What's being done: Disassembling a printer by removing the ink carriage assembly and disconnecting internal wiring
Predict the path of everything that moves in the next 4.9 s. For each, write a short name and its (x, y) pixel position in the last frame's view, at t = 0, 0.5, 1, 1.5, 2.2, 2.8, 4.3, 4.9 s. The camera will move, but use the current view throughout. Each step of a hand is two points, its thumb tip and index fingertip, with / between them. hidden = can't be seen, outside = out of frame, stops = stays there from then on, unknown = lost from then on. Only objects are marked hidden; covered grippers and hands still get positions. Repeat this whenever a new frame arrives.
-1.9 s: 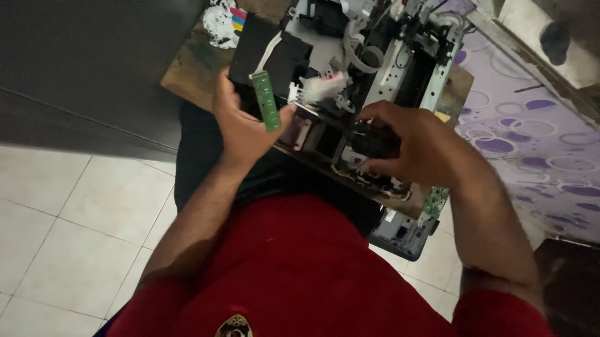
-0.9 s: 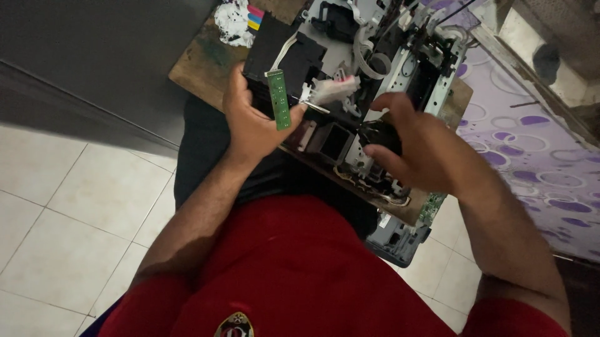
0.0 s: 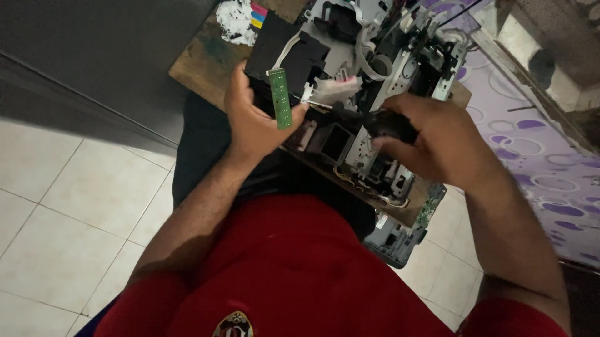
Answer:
black and red screwdriver: (373, 122) (373, 124) (373, 126) (373, 124) (381, 112) (369, 131) (366, 129) (448, 150)
left hand: (305, 102)/(267, 62) (303, 104)/(265, 62) (303, 103)/(265, 62) (304, 101)/(265, 61) (303, 103)/(267, 64) (304, 103)/(267, 61) (301, 103)/(267, 64) (284, 104)/(254, 49)
right hand: (379, 147)/(381, 112) (378, 153)/(378, 115) (376, 156)/(381, 119) (378, 156)/(384, 112) (382, 136)/(383, 120) (370, 148)/(355, 113) (370, 137)/(343, 113) (453, 159)/(439, 129)

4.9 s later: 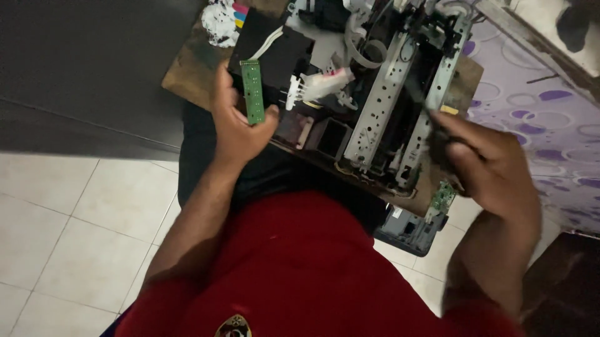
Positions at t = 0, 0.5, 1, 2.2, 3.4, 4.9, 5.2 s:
black ink carriage assembly with green circuit board: (268, 60) (262, 63) (262, 54) (288, 59) (282, 51) (277, 68) (274, 67)
black and red screwdriver: (439, 140) (454, 152) (443, 154) (442, 164) stops
left hand: (273, 103)/(235, 51) (265, 107)/(226, 67) (276, 87)/(228, 48) (284, 101)/(260, 79) (281, 96)/(256, 73) (283, 101)/(256, 86) (285, 103)/(261, 90)
right hand: (454, 146)/(439, 114) (447, 156)/(450, 135) (422, 165)/(439, 135) (341, 59)/(332, 53) (320, 55)/(285, 29) (322, 106)/(316, 98) (322, 104)/(316, 97)

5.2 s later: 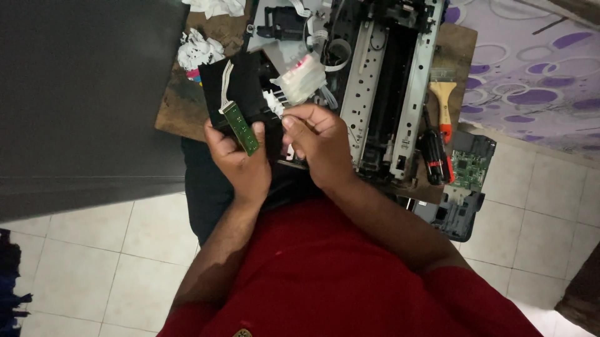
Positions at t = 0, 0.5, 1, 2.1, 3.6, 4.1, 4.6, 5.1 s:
left hand: (257, 124)/(232, 117) (258, 123)/(232, 118) (260, 124)/(235, 120) (260, 126)/(234, 119) (262, 124)/(242, 120) stops
right hand: (285, 119)/(282, 113) (289, 118)/(284, 111) (286, 120)/(284, 112) (285, 124)/(285, 116) (289, 117)/(288, 115) (290, 116)/(294, 116) stops

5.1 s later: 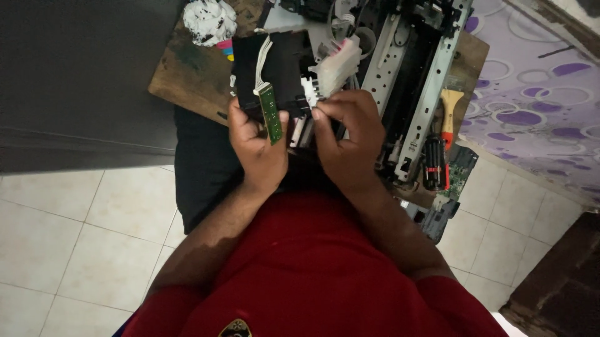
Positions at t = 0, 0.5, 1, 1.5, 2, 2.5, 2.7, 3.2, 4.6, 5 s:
black ink carriage assembly with green circuit board: (269, 75) (267, 70) (276, 72) (271, 69) (270, 69) (272, 72) (273, 73) (278, 76) stops
black and red screwdriver: (434, 157) (434, 157) (434, 157) (438, 158) (436, 145) (496, 164) (463, 173) (363, 216) (381, 165) (381, 163)
left hand: (282, 108)/(261, 97) (276, 104)/(249, 87) (298, 111)/(264, 84) (289, 110)/(251, 84) (286, 112)/(252, 87) (288, 107)/(257, 87) (292, 109)/(258, 86) (309, 119)/(256, 81) stops
right hand: (317, 106)/(318, 105) (323, 109)/(330, 97) (454, 146)/(467, 128) (430, 148)/(443, 120) (421, 150)/(436, 124) (515, 134)/(543, 108) (486, 139)/(509, 116) (348, 253)/(357, 176) (377, 188)/(364, 147) (377, 186)/(362, 146)

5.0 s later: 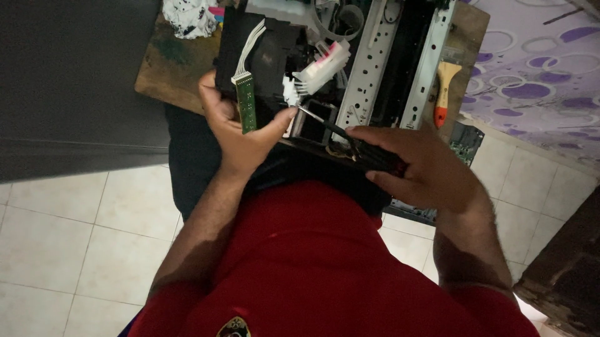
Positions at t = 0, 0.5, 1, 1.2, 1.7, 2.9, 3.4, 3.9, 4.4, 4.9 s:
black and red screwdriver: (364, 149) (367, 141) (369, 141) (367, 141) (365, 142) (376, 124) stops
right hand: (369, 173)/(351, 131) (376, 163)/(355, 124) (379, 162)/(359, 126) (377, 163)/(357, 125) (379, 161)/(355, 126) (381, 154)/(392, 109) (379, 151)/(397, 107) (377, 158)/(393, 113) (382, 154)/(392, 109) (379, 159)/(387, 102)

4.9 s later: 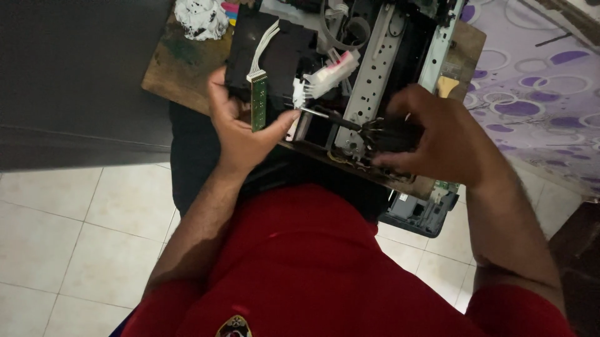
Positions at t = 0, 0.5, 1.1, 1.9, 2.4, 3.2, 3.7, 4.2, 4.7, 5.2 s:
black ink carriage assembly with green circuit board: (272, 62) (273, 62) (273, 62) (273, 60) (272, 60) (272, 61) (272, 61) (271, 60) (263, 67) (254, 67)
black and red screwdriver: (377, 131) (380, 125) (374, 127) (378, 118) (377, 126) (374, 131) (375, 127) (374, 126) (381, 122) (375, 135)
left hand: (296, 112)/(243, 73) (298, 113)/(242, 73) (297, 114)/(243, 75) (296, 112)/(242, 72) (297, 112)/(241, 72) (295, 113)/(244, 71) (296, 112)/(244, 73) (294, 112)/(241, 71) (288, 114)/(226, 71) (282, 113)/(230, 73)
right hand: (380, 165)/(391, 111) (374, 171)/(379, 108) (371, 162)/(388, 108) (379, 139)/(374, 105) (378, 154)/(381, 108) (373, 166)/(376, 110) (373, 163)/(376, 108) (378, 141)/(363, 110) (390, 138)/(374, 96) (374, 152)/(360, 119)

